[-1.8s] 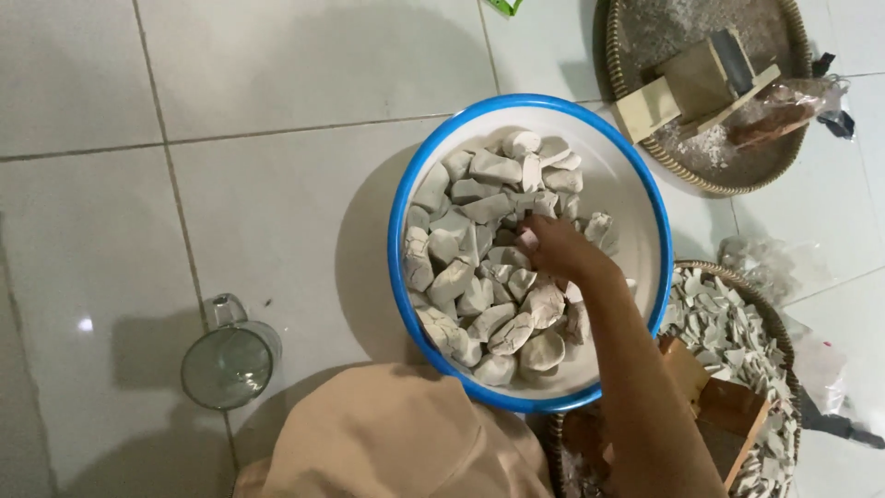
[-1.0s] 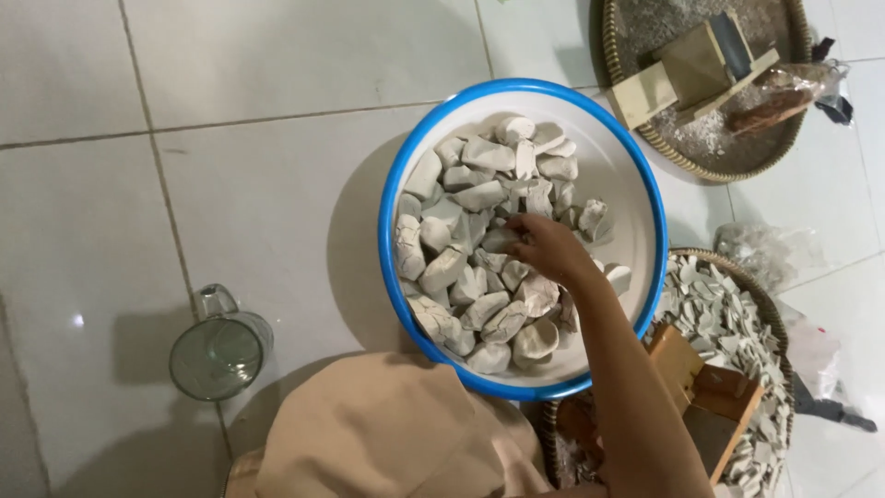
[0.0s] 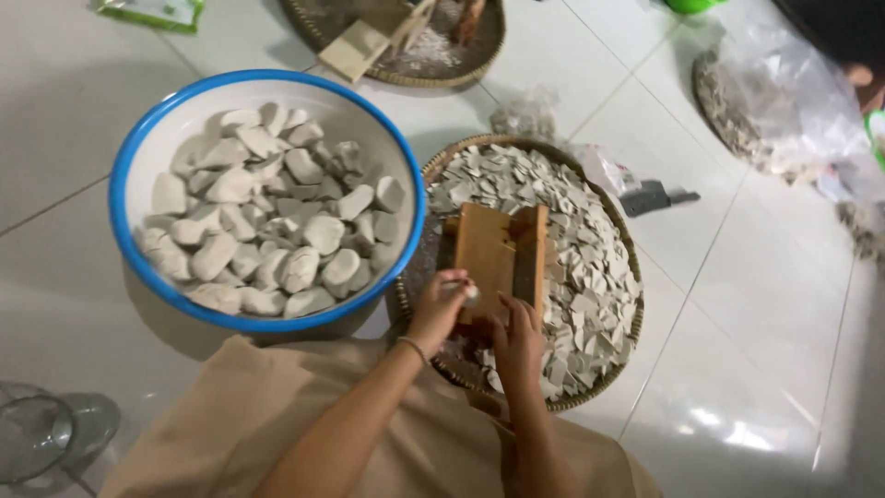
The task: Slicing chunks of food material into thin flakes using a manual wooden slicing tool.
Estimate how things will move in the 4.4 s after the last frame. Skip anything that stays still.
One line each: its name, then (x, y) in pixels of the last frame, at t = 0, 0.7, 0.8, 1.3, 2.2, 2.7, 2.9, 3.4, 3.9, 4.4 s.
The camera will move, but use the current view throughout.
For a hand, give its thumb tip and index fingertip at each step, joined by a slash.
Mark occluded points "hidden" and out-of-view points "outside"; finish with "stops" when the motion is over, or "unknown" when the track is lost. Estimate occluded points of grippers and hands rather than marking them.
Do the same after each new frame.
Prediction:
wooden lever slicer: (501, 266) (501, 266) (501, 266) (503, 276) (500, 276) (507, 278) (512, 282) (502, 278) (499, 277) (495, 276)
small pale food chunk: hidden (508, 299) (509, 297) (501, 297) (524, 291) (518, 288) stops
wedge-shaped pale food chunk: (465, 290) (488, 248) stops
left hand: (475, 289)/(468, 275) (494, 259)/(496, 245) (494, 262)/(496, 243) (503, 314)/(504, 280) (514, 294)/(521, 276) (512, 293)/(519, 278) (508, 300)/(525, 280) (518, 299)/(521, 280) (499, 296)/(512, 279) (502, 297)/(511, 276)
right hand: (494, 315)/(502, 295) (502, 314)/(512, 302) (510, 327)/(508, 317) (566, 382)/(557, 367) (535, 365)/(532, 356) (563, 365)/(563, 337) (571, 367)/(567, 332) (549, 366)/(544, 349) (539, 372)/(540, 353) (528, 373)/(534, 356)

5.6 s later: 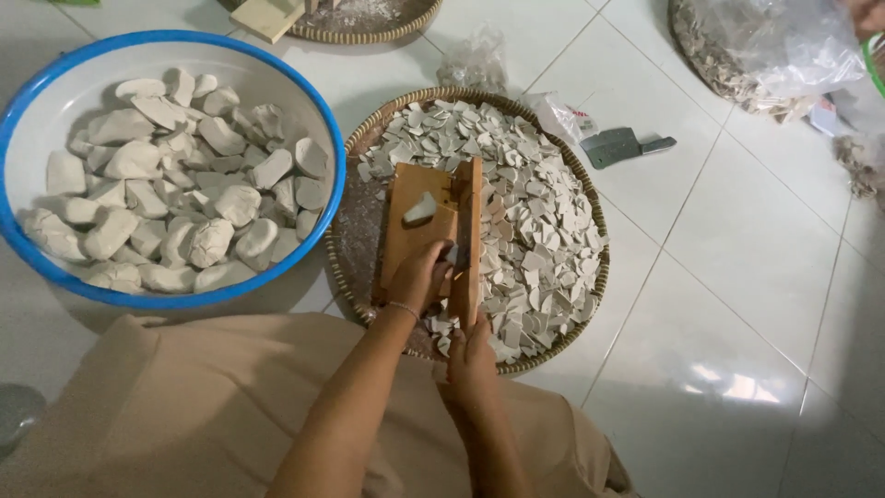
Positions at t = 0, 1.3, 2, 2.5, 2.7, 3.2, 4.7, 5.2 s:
right hand: (460, 332)/(462, 315) (463, 325)/(465, 315) (455, 334)/(464, 318) (484, 322)/(487, 298) (478, 324)/(489, 294) (445, 325)/(484, 281) (445, 320)/(486, 275) (437, 330)/(470, 283)

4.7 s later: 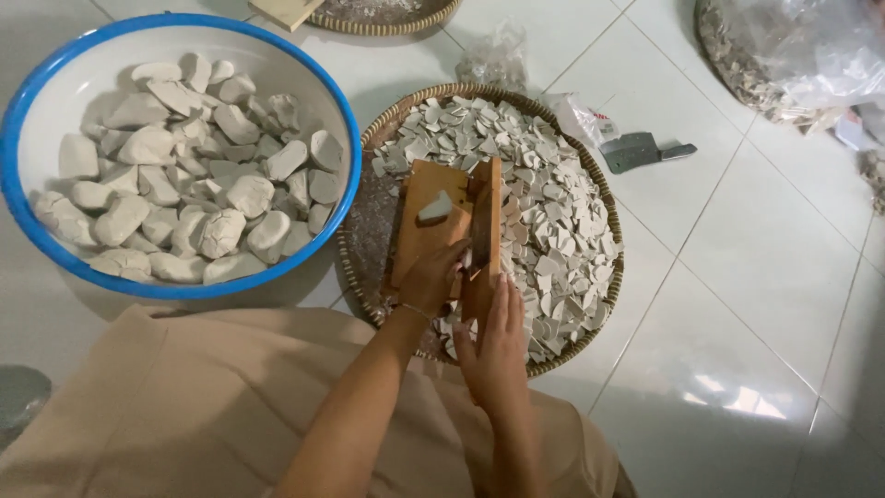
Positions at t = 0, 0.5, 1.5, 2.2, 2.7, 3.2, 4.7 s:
right hand: (458, 323)/(502, 278) (447, 332)/(484, 285) (472, 330)/(497, 303) (461, 338)/(478, 314) (469, 326)/(486, 304) (463, 328)/(495, 301) (451, 332)/(480, 303)

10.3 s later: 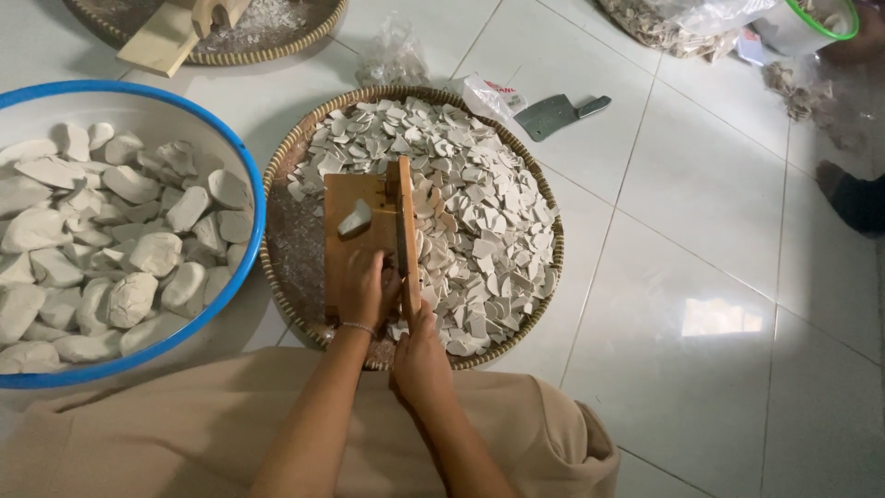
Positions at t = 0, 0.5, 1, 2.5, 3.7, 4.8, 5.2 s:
wedge-shaped pale food chunk: (355, 217) (355, 217) (355, 217) (385, 248) (388, 257) stops

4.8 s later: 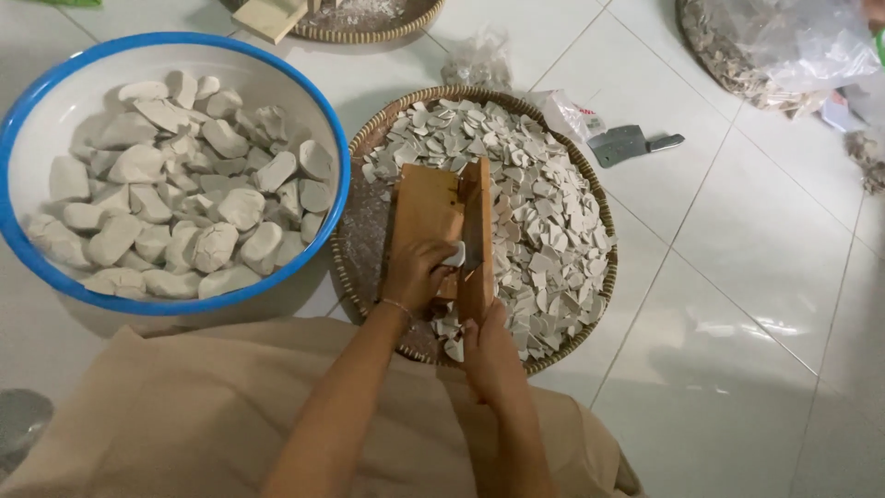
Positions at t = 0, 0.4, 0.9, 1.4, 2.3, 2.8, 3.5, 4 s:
right hand: (468, 322)/(480, 315) (464, 327)/(488, 306) (459, 334)/(481, 312) (456, 343)/(467, 319) (464, 326)/(488, 308) (459, 327)/(478, 310) (467, 321)/(484, 309) (460, 326)/(482, 307)

